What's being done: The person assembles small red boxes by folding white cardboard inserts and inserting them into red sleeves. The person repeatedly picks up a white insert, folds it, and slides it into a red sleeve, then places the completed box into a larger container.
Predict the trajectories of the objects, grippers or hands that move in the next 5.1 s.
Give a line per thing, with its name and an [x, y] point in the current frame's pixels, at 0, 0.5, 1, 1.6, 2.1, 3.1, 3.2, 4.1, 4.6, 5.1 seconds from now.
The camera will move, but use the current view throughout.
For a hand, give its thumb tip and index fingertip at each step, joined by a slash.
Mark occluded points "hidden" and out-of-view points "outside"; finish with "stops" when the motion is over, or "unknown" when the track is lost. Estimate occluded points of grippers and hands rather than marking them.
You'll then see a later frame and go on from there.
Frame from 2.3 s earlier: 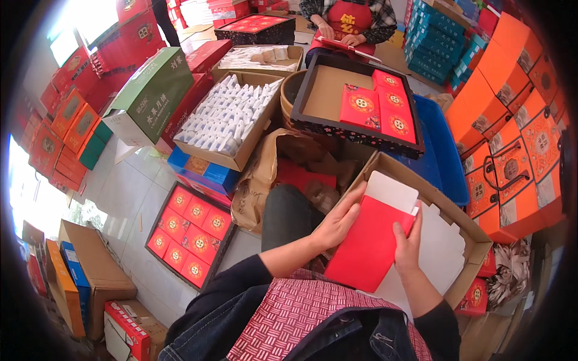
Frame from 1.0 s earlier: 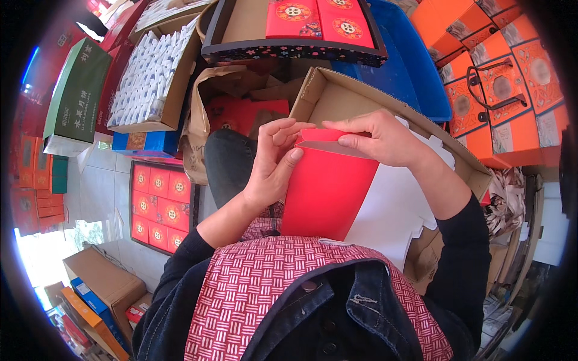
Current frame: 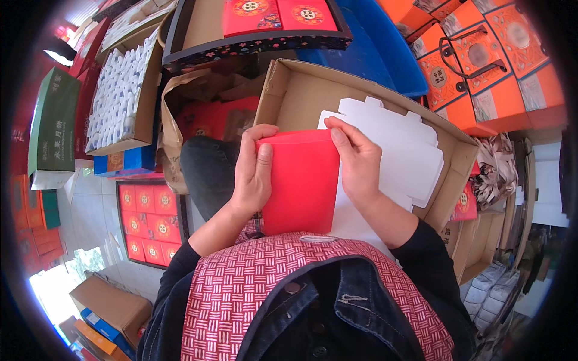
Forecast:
red printed box: [301, 183] [300, 186] [291, 175] [274, 56] outside outside outside outside stops
shallow brown cardboard tray: [361, 144] [361, 144] [361, 144] [361, 144] [356, 146] [352, 141] [354, 138] [364, 146] [362, 156] [325, 184]
stack of flat white box blanks: [388, 162] [388, 162] [388, 162] [388, 162] [388, 162] [388, 162] [388, 162] [388, 162] [342, 181] [330, 196]
left hand: [268, 144]/[271, 132] [295, 162]/[280, 133] [264, 130]/[264, 128] [229, 64]/[245, 73] outside outside outside [242, 135]/[255, 135] [230, 161]/[238, 132] [210, 188]/[208, 146]
right hand: [332, 133]/[328, 123] [338, 147]/[331, 144] [333, 144]/[314, 128] [298, 75]/[297, 65] [384, 105]/[395, 106] [391, 103]/[392, 104] [388, 100]/[389, 101] [408, 162]/[433, 161] [362, 157]/[363, 151] [380, 156]/[379, 142]

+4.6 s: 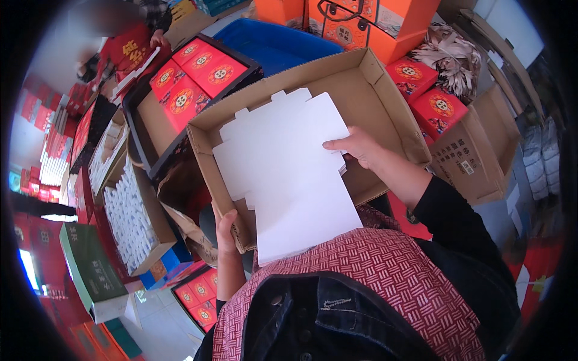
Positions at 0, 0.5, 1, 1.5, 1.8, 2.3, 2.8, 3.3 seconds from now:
shallow brown cardboard tray: [305, 144] [280, 181] [284, 175] [300, 146] [240, 171] [476, 107] [488, 110] hidden
stack of flat white box blanks: [287, 171] [300, 168] [311, 159] [324, 143] [335, 131] hidden [553, 149] [433, 56]
crumpled brown wrapping paper: [185, 217] [185, 217] [185, 217] [185, 217] [185, 217] [190, 223] [196, 229] [201, 235]
left hand: [232, 214]/[226, 191] [223, 238]/[208, 212] [266, 239]/[233, 225] [272, 206]/[253, 190] [235, 224]/[224, 203] [321, 123]/[309, 86] [469, 107]/[451, 103] [176, 226]/[173, 229]
right hand: [324, 144]/[325, 139] [337, 132]/[332, 123] [345, 131]/[337, 127] [364, 123]/[359, 113] [389, 110]/[390, 95] unknown

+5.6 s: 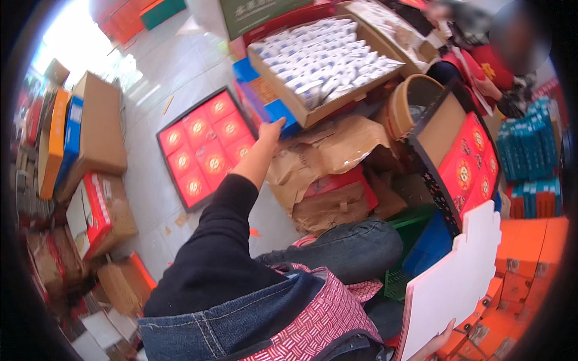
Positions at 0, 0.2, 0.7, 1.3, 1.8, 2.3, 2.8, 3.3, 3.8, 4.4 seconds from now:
stack of flat white box blanks: [452, 282] [437, 280] [437, 277] [439, 277] [378, 262] [376, 275] [376, 271] [379, 288] [365, 288] [363, 287]
left hand: [282, 116]/[274, 119] [264, 113]/[262, 117] [256, 111]/[260, 127] [261, 91]/[248, 94] [366, 239]/[373, 217] [333, 293]/[357, 293] [363, 259]/[381, 262] [324, 313]/[355, 303] [309, 304]/[340, 297] [307, 294]/[343, 289]
right hand: [453, 323]/[447, 313] [452, 316]/[450, 305] [448, 320]/[451, 309] [452, 311]/[449, 300] [416, 287]/[425, 279] [401, 313]/[415, 308] [387, 308]/[394, 298] [352, 346]/[368, 327] [345, 337]/[353, 324] [337, 338]/[363, 316]

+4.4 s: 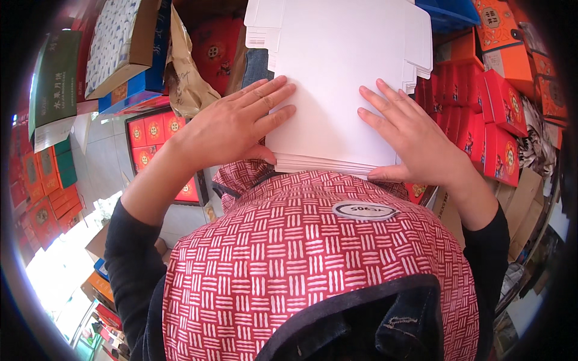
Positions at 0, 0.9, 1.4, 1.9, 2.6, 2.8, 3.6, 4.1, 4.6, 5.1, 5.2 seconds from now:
stack of flat white box blanks: [336, 83] [333, 61] [341, 65] [341, 112] outside stops
red and white folding box blank: hidden [327, 81] [342, 95] [338, 35] [350, 76] [346, 69] [344, 110] [338, 105] [341, 112] [342, 92] [338, 90]
left hand: [270, 154]/[295, 108] [288, 117]/[301, 87] [280, 102]/[294, 82] [290, 77]/[267, 66] [275, 67]/[287, 56] [268, 87]/[277, 74] [276, 143]/[282, 135] [281, 135]/[281, 129] [283, 136]/[282, 128] [273, 125]/[286, 112] [268, 107]/[283, 92]
right hand: [375, 169]/[369, 112] [400, 180]/[390, 165] [388, 117]/[384, 99] [377, 81]/[400, 67] [398, 92]/[394, 75] [413, 99]/[405, 72] [371, 69]/[372, 45] [343, 44]/[350, 33] [347, 81]/[333, 49] [470, 31]/[440, 2] [513, 57]/[471, 28]

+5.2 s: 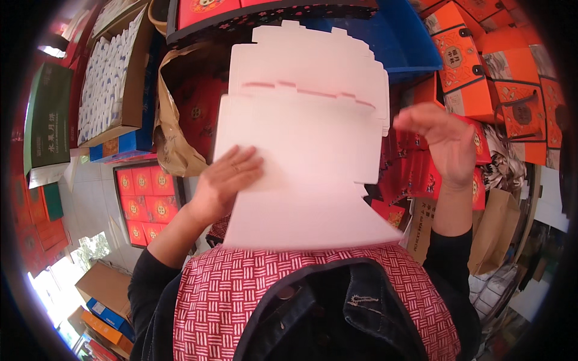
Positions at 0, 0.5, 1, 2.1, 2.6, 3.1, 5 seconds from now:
red and white folding box blank: [303, 167] [302, 175] [302, 164] [309, 141] [317, 167] [318, 163] [309, 170]
left hand: [247, 185]/[258, 172] [227, 255]/[259, 204] [223, 241]/[261, 196] [286, 146]/[289, 136] [289, 157]/[284, 137] [286, 168]/[274, 144] [288, 171]/[270, 155]
right hand: [451, 133]/[413, 111] [372, 250]/[372, 215] [362, 213]/[360, 203] [294, 86]/[291, 78] [306, 148]/[310, 131] [302, 144]/[280, 114] [301, 142]/[274, 123]

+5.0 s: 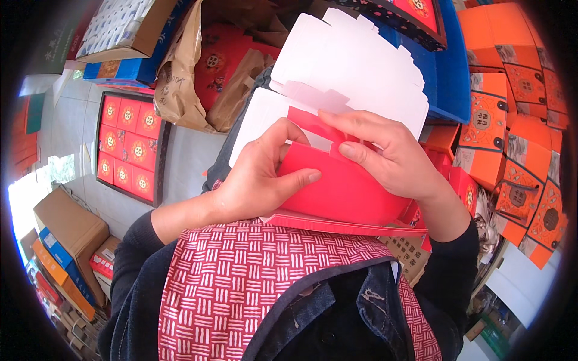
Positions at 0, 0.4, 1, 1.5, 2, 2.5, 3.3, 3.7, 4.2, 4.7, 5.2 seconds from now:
red and white folding box blank: [341, 180] [341, 181] [337, 179] [336, 184] [331, 177] [329, 178] [383, 110] [378, 89] [362, 56] [363, 63] [365, 65]
left hand: [317, 172]/[303, 147] [315, 172]/[304, 146] [313, 172]/[300, 146] [313, 161]/[309, 151] [307, 149]/[312, 146] [305, 151]/[306, 151] [394, 102]/[441, 50] [333, 185]/[336, 162] [364, 117]/[360, 109] [357, 127]/[358, 107] [361, 129]/[360, 100]
right hand: [345, 149]/[324, 116] [346, 163]/[320, 123] [341, 146]/[311, 119] [339, 152]/[312, 121] [355, 167]/[325, 137] [354, 168]/[320, 143] [397, 144]/[405, 111] [377, 146]/[400, 119] [383, 125]/[395, 94] [384, 117]/[389, 90] [392, 119]/[392, 89]

